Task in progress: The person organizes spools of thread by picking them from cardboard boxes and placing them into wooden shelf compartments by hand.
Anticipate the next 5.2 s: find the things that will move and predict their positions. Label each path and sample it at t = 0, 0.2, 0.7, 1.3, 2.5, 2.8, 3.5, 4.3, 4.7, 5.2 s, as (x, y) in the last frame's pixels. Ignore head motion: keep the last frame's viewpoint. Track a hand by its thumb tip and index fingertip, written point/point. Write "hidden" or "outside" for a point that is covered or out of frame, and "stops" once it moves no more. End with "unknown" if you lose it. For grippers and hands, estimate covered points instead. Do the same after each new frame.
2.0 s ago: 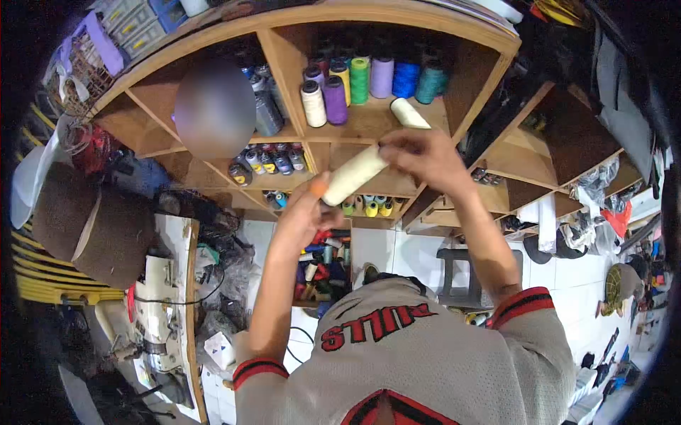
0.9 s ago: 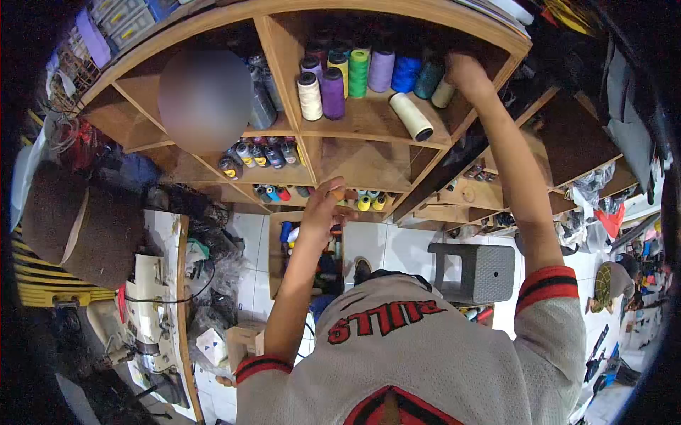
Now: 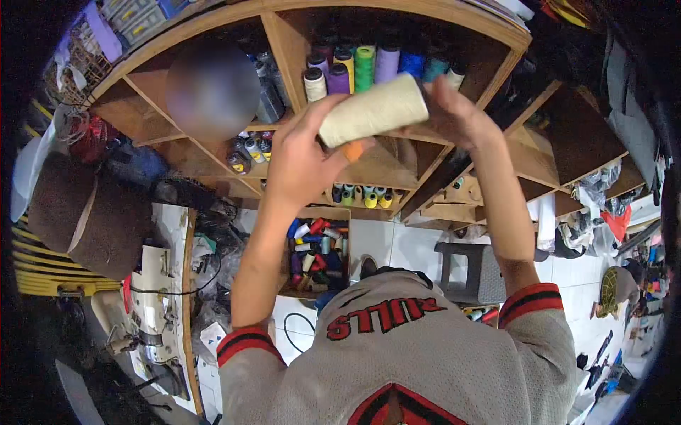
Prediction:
thick cream thread spool: (372, 110) (338, 100) (310, 132) (282, 143) (291, 153) (305, 140) (322, 148) (347, 164) (380, 107) (381, 78)
left hand: (368, 143)/(348, 97) (338, 133)/(316, 109) (302, 155)/(284, 132) (282, 179)/(262, 147) (290, 180)/(274, 152) (299, 171)/(287, 144) (318, 183)/(299, 153) (323, 186)/(340, 174) (329, 156)/(319, 123) (296, 204)/(285, 180)
right hand: (433, 78)/(389, 96) (379, 108)/(363, 114) (363, 149)/(362, 163) (326, 181)/(324, 175) (327, 178)/(325, 175) (323, 148)/(316, 158) (329, 151)/(321, 154) (353, 177)/(352, 142) (379, 123)/(390, 104) (377, 88)/(390, 76)

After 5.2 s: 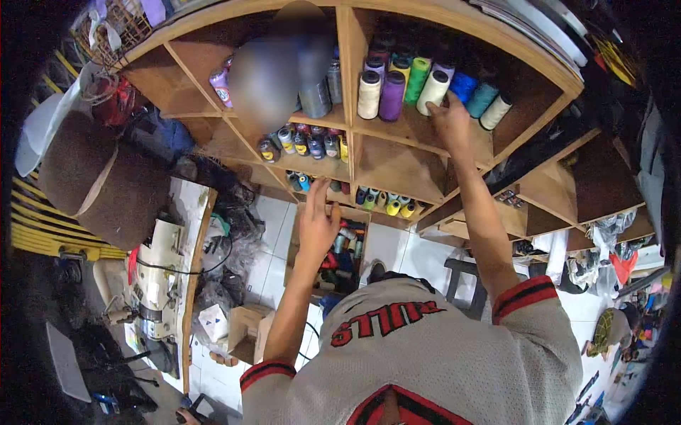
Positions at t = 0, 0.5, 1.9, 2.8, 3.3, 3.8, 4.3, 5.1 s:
light grey thread spool: hidden hidden hidden (333, 260) (485, 131) (454, 94) stops
blue thread spool: hidden hidden hidden (319, 275) (341, 240) (336, 238) (354, 214) (472, 104)
purple thread spool: hidden hidden hidden hidden (360, 227) (351, 227) (368, 208) (388, 206)
cream thread spool: hidden hidden (317, 254) (303, 272) (317, 224) (313, 240) (336, 226) (374, 222)
left hand: (334, 205)/(327, 180) (303, 265)/(300, 259) (320, 258)/(306, 249) (312, 267)/(321, 255) (319, 242)/(353, 206) (322, 247)/(339, 211) (345, 218)/(354, 191) (382, 209)/(379, 192)
right hand: (428, 102)/(442, 93) (361, 233)/(360, 226) (350, 263)/(355, 262) (316, 259)/(324, 248) (483, 125)/(503, 113) (449, 100)/(467, 88) (400, 185)/(407, 169) (465, 113)/(483, 106)

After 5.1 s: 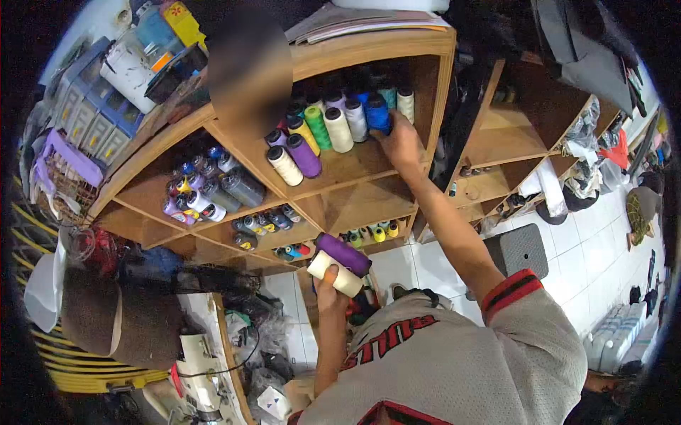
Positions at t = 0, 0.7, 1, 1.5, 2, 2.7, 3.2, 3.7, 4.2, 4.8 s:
purple thread spool: (344, 254) (395, 162) (401, 117) stops
cream thread spool: (335, 274) (343, 254) (345, 267) (351, 252) (417, 138) (414, 132) hidden hidden hidden (417, 132)
grey thread spool: (351, 275) (351, 275) (351, 275) (351, 275) (351, 275) (351, 275) (351, 275) (350, 273) (356, 287) (347, 291)
white thread spool: (322, 281) (322, 281) (322, 281) (322, 281) (322, 281) (322, 281) (322, 281) (330, 277) (337, 292) (322, 333)
left hand: (334, 262)/(330, 246) (352, 247)/(338, 220) (352, 256)/(340, 236) (327, 248)/(338, 233) (371, 245)/(360, 224) (324, 296)/(318, 285) (329, 304)/(322, 300) (331, 281)/(319, 271) (341, 295)/(322, 291) (315, 329)/(319, 322)
right hand: (374, 130)/(388, 112) (394, 176)/(403, 158) (399, 129)/(411, 116) (391, 197)/(394, 177) (416, 137)/(427, 120) (396, 155)/(400, 144) (341, 292)/(340, 286) (348, 276)/(350, 266) (352, 282)/(354, 282) (345, 285)/(348, 278)

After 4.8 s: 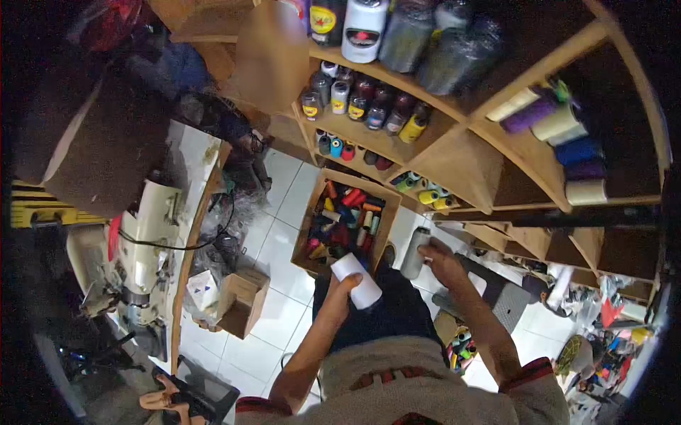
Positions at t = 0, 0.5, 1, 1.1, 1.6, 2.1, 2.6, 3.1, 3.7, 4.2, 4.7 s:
grey thread spool: (415, 253) (555, 184) (550, 118) (547, 116) (549, 123) stops
white thread spool: (356, 282) (379, 288) (381, 287) (383, 287) (410, 267) (564, 192) (569, 153) stops
bright blue thread spool: hidden hidden hidden hidden hidden (437, 266) (418, 265) (452, 256) (588, 199) (580, 170) (579, 173)
left hand: (357, 276)/(353, 263) (381, 285)/(380, 263) (385, 286)/(381, 262) (389, 286)/(385, 262) (420, 266)/(407, 237) (450, 263)/(438, 228) (430, 263)/(422, 231) (463, 259)/(454, 225) (505, 268)/(496, 224) (460, 262)/(450, 222) (377, 264)/(374, 252)
right hand: (421, 247)/(419, 236) (555, 194)/(563, 177) (543, 133)/(557, 128) (538, 133)/(551, 126) (454, 292)/(455, 260) (558, 212)/(560, 187) (559, 163)/(575, 158) (557, 189)/(572, 178) (600, 212)/(613, 200) (594, 177)/(607, 168) (484, 216)/(485, 208)

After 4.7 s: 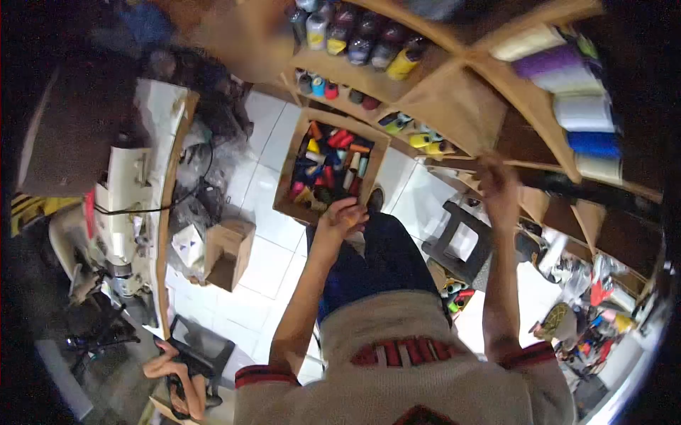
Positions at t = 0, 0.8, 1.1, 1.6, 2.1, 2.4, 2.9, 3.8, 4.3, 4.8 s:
slim dark blue thread spool: hidden hidden hidden (348, 158) (371, 148) (405, 160) (405, 148) (570, 189) (579, 105) (567, 101)
pale turquoise thread spool: hidden (338, 153) (341, 152) (347, 148) (354, 143) (384, 150) (345, 132) (360, 177) (371, 180) (358, 192)
left hand: (356, 215)/(354, 200) (321, 167)/(322, 161) (320, 180)/(319, 173) (316, 169)/(309, 155) (318, 182)/(315, 165) (329, 178)/(322, 165) (341, 172)/(323, 104) (354, 211)/(362, 150) (370, 209)/(369, 159) (352, 218)/(353, 167)
right hand: (482, 169)/(483, 160) (327, 161)/(338, 147) (323, 166)/(337, 146) (337, 155)/(351, 146) (356, 151)/(365, 135) (392, 162)/(396, 146) (365, 172)/(383, 79) (574, 215)/(586, 186) (590, 129)/(600, 109) (582, 104)/(609, 74)

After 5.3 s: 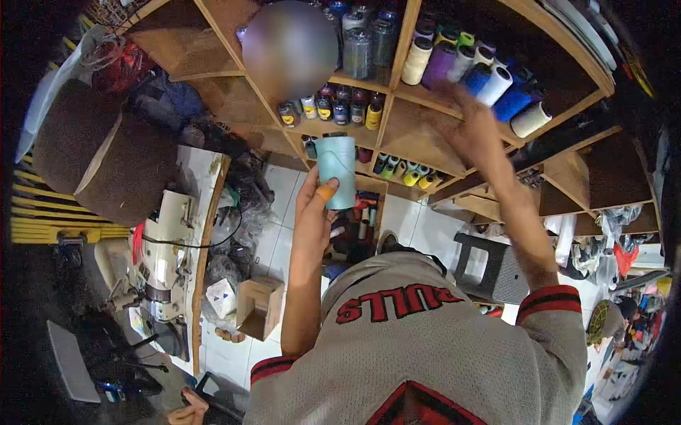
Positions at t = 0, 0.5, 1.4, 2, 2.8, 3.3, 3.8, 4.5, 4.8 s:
pale turquoise thread spool: (336, 171) (329, 173) (269, 174) (307, 170) (359, 178) (418, 161) hidden hidden hidden
left hand: (333, 181)/(337, 165) (321, 182)/(330, 164) (264, 181)/(272, 169) (301, 178)/(306, 159) (353, 202)/(335, 152) (398, 192)/(380, 160) (420, 161)/(412, 145) (376, 216)/(377, 212) (341, 232)/(336, 226)
right hand: (432, 119)/(440, 86) (366, 184)/(363, 185) (655, 224)/(657, 210) (465, 191)/(467, 175) (381, 179)/(387, 131) (414, 171)/(419, 161) (405, 94)/(408, 91) (410, 124)/(408, 123) (358, 217)/(359, 216)

